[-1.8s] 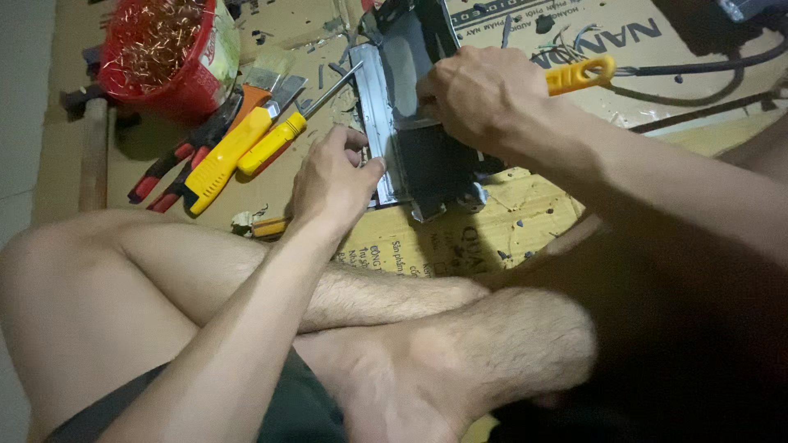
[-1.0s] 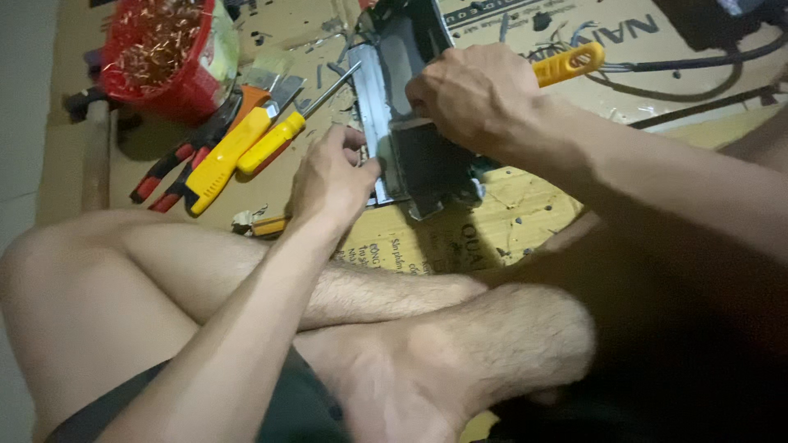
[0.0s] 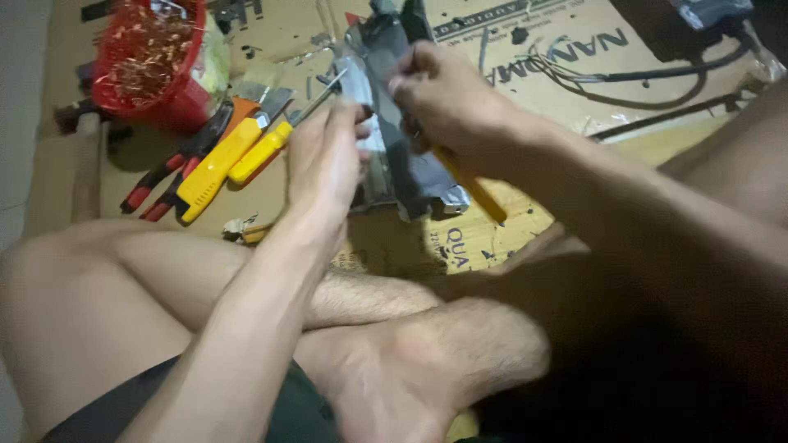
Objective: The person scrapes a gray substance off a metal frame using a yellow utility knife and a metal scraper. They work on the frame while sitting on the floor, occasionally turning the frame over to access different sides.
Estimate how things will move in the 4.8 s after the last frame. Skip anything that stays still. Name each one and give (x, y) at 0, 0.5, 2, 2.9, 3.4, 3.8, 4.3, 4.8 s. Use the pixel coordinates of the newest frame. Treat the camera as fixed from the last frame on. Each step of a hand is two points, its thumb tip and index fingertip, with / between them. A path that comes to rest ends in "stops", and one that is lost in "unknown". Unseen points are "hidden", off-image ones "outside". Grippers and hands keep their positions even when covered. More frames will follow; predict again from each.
yellow-handled scraper knife: (453, 169) (335, 190) (231, 126) (238, 98) (245, 105) (264, 144) (256, 123) (249, 123)
bent gray metal frame: (396, 129) (396, 129) (409, 171) (410, 155) (407, 168) (420, 180) (410, 165) (408, 167)
left hand: (348, 101)/(368, 111) (309, 99)/(330, 114) (325, 100)/(328, 107) (358, 114)/(328, 127) (357, 114)/(341, 121) (378, 140)/(364, 139) (358, 131)/(348, 136) (371, 127)/(345, 118)
right hand: (395, 83)/(391, 91) (433, 72)/(463, 68) (426, 145)/(442, 173) (418, 134)/(451, 158) (428, 142)/(432, 166) (427, 145)/(436, 172) (427, 141)/(439, 175) (429, 138)/(436, 173)

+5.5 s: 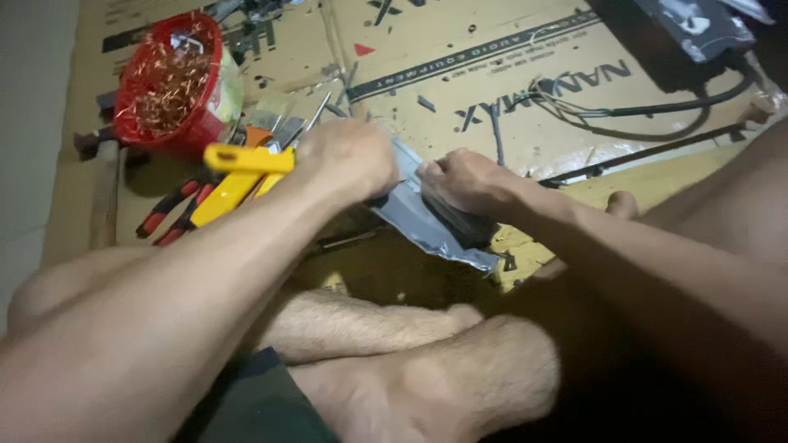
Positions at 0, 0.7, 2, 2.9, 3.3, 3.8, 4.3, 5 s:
yellow-handled scraper knife: (271, 161) (261, 140) (261, 147) (302, 62) (277, 69) (241, 89) (286, 75) (271, 134)
bent gray metal frame: (419, 207) (408, 199) (410, 199) (415, 185) (408, 179) (407, 177) (411, 184) (411, 202)
left hand: (383, 166)/(372, 171) (376, 157)/(357, 156) (368, 165)/(350, 168) (389, 164)/(387, 153) (387, 153)/(373, 157) (370, 143)/(338, 149) (394, 156)/(373, 147) (375, 165)/(359, 160)
right hand: (421, 174)/(433, 206) (430, 167)/(433, 186) (422, 166)/(428, 187) (420, 160)/(448, 190) (422, 160)/(439, 195) (418, 159)/(443, 191) (422, 160)/(441, 193) (415, 161)/(446, 189)

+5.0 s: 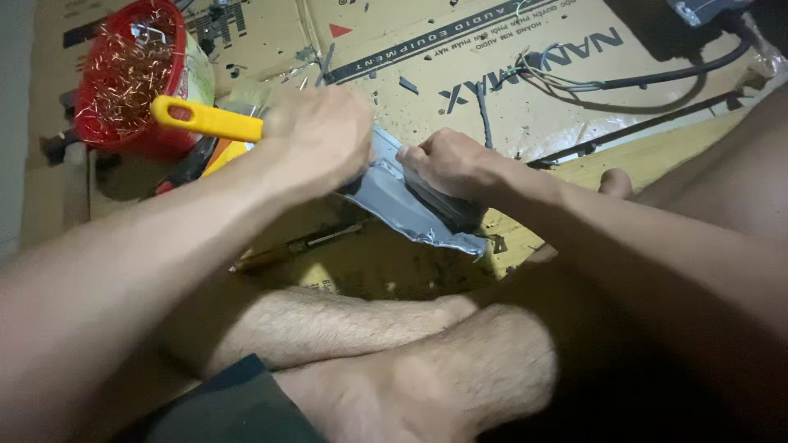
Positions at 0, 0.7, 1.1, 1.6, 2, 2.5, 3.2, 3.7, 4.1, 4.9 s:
yellow-handled scraper knife: (241, 127) (243, 147) (238, 138) (252, 154) (237, 154) (167, 71) (240, 34) (203, 43) (193, 42) (221, 66)
bent gray metal frame: (396, 191) (394, 190) (387, 193) (394, 190) (391, 184) (386, 161) (384, 166) (379, 166) (377, 164) (380, 173)
left hand: (355, 154)/(339, 149) (351, 137)/(342, 149) (360, 150)/(335, 150) (355, 151)/(351, 160) (338, 129)/(335, 145) (352, 151)/(339, 140) (344, 135)/(322, 132) (321, 126)/(302, 120) (330, 130)/(274, 121) (359, 156)/(307, 135)
right hand: (399, 147)/(432, 175) (408, 151)/(422, 182) (398, 151)/(422, 186) (411, 153)/(413, 175) (409, 148)/(413, 177) (403, 150)/(422, 165) (400, 151)/(420, 184) (397, 150)/(420, 189) (396, 149)/(409, 190) (395, 153)/(412, 188)

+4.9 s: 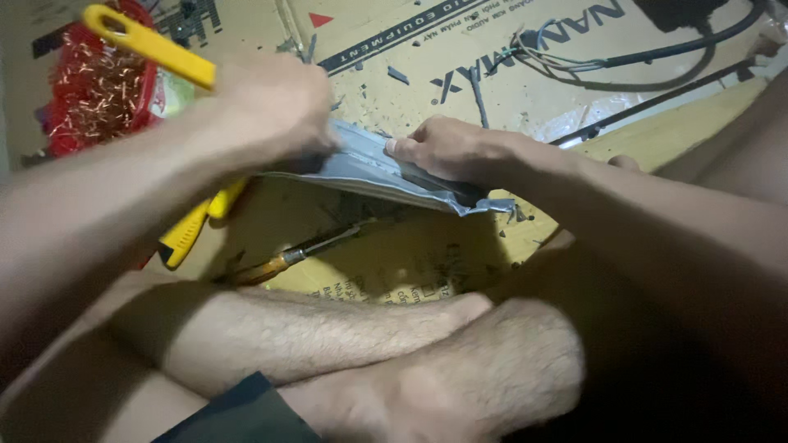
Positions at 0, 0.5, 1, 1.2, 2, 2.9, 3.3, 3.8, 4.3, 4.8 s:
yellow-handled scraper knife: (192, 66) (165, 58) (169, 46) (175, 67) (119, 178) (202, 248) (177, 252) (183, 282) (188, 266) (202, 256)
bent gray metal frame: (372, 169) (366, 166) (364, 179) (363, 188) (360, 178) (344, 124) (325, 163) (315, 168) (371, 124) (380, 117)
yellow screwdriver with red stripe: (228, 197) (228, 197) (228, 197) (228, 197) (228, 197) (228, 197) (249, 152) (267, 114) (280, 76) (280, 76)
left hand: (348, 153)/(292, 133) (318, 131)/(273, 116) (319, 143)/(268, 132) (320, 137)/(263, 137) (284, 130)/(280, 131) (308, 196)/(323, 219) (298, 184)/(287, 203) (303, 208)/(292, 222) (314, 188)/(313, 198) (331, 179)/(328, 189)
right hand: (387, 147)/(406, 182) (384, 144)/(412, 184) (380, 149)/(389, 174) (384, 150)/(401, 184) (378, 162)/(395, 177) (408, 64)/(415, 86) (399, 207)/(395, 226) (362, 172)/(363, 106) (414, 151)/(442, 153) (414, 135)/(434, 113)

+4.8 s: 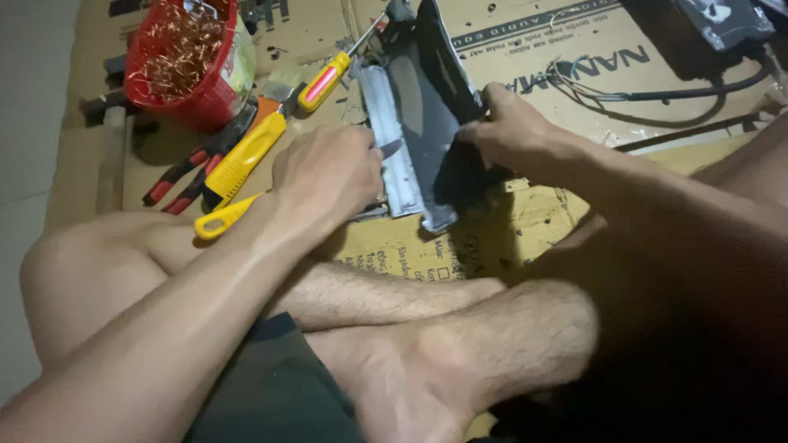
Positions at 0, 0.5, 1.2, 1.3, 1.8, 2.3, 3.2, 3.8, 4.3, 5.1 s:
yellow-handled scraper knife: (249, 209) (264, 160) (289, 121) (283, 107) (291, 106) (293, 141) (304, 161) (274, 195) (273, 209) (267, 221)
left hand: (375, 159)/(368, 171) (389, 148)/(356, 168) (410, 157)/(369, 153) (397, 132)/(367, 136) (375, 152)/(362, 161) (396, 178)/(379, 185) (396, 187)/(388, 200) (399, 198)/(379, 207) (402, 200)/(377, 211) (399, 212)/(375, 217)
right hand: (449, 136)/(469, 122) (442, 143)/(467, 131) (443, 139)/(455, 138) (439, 138)/(462, 132) (439, 146)/(454, 139) (441, 146)/(452, 138) (446, 141)/(455, 132) stops

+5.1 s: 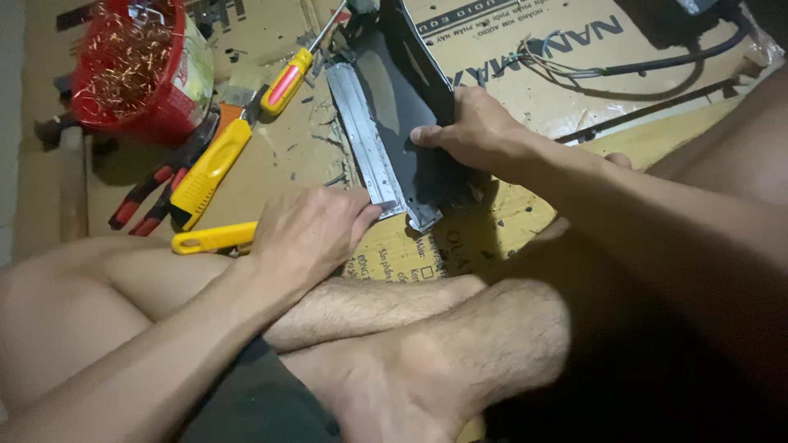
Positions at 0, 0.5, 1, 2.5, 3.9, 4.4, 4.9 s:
yellow-handled scraper knife: (239, 234) (234, 229) (235, 233) (241, 195) (263, 140) (261, 156) (272, 184)
left hand: (377, 212)/(353, 219) (366, 188)/(350, 215) (365, 201)/(349, 222) (364, 167)/(347, 192) (356, 159)/(357, 171) (359, 172)/(357, 191) (365, 180)/(365, 195)
right hand: (411, 132)/(436, 125) (420, 133)/(433, 127) (418, 134)/(433, 127) (419, 131)/(437, 127) (421, 125)/(439, 118) stops

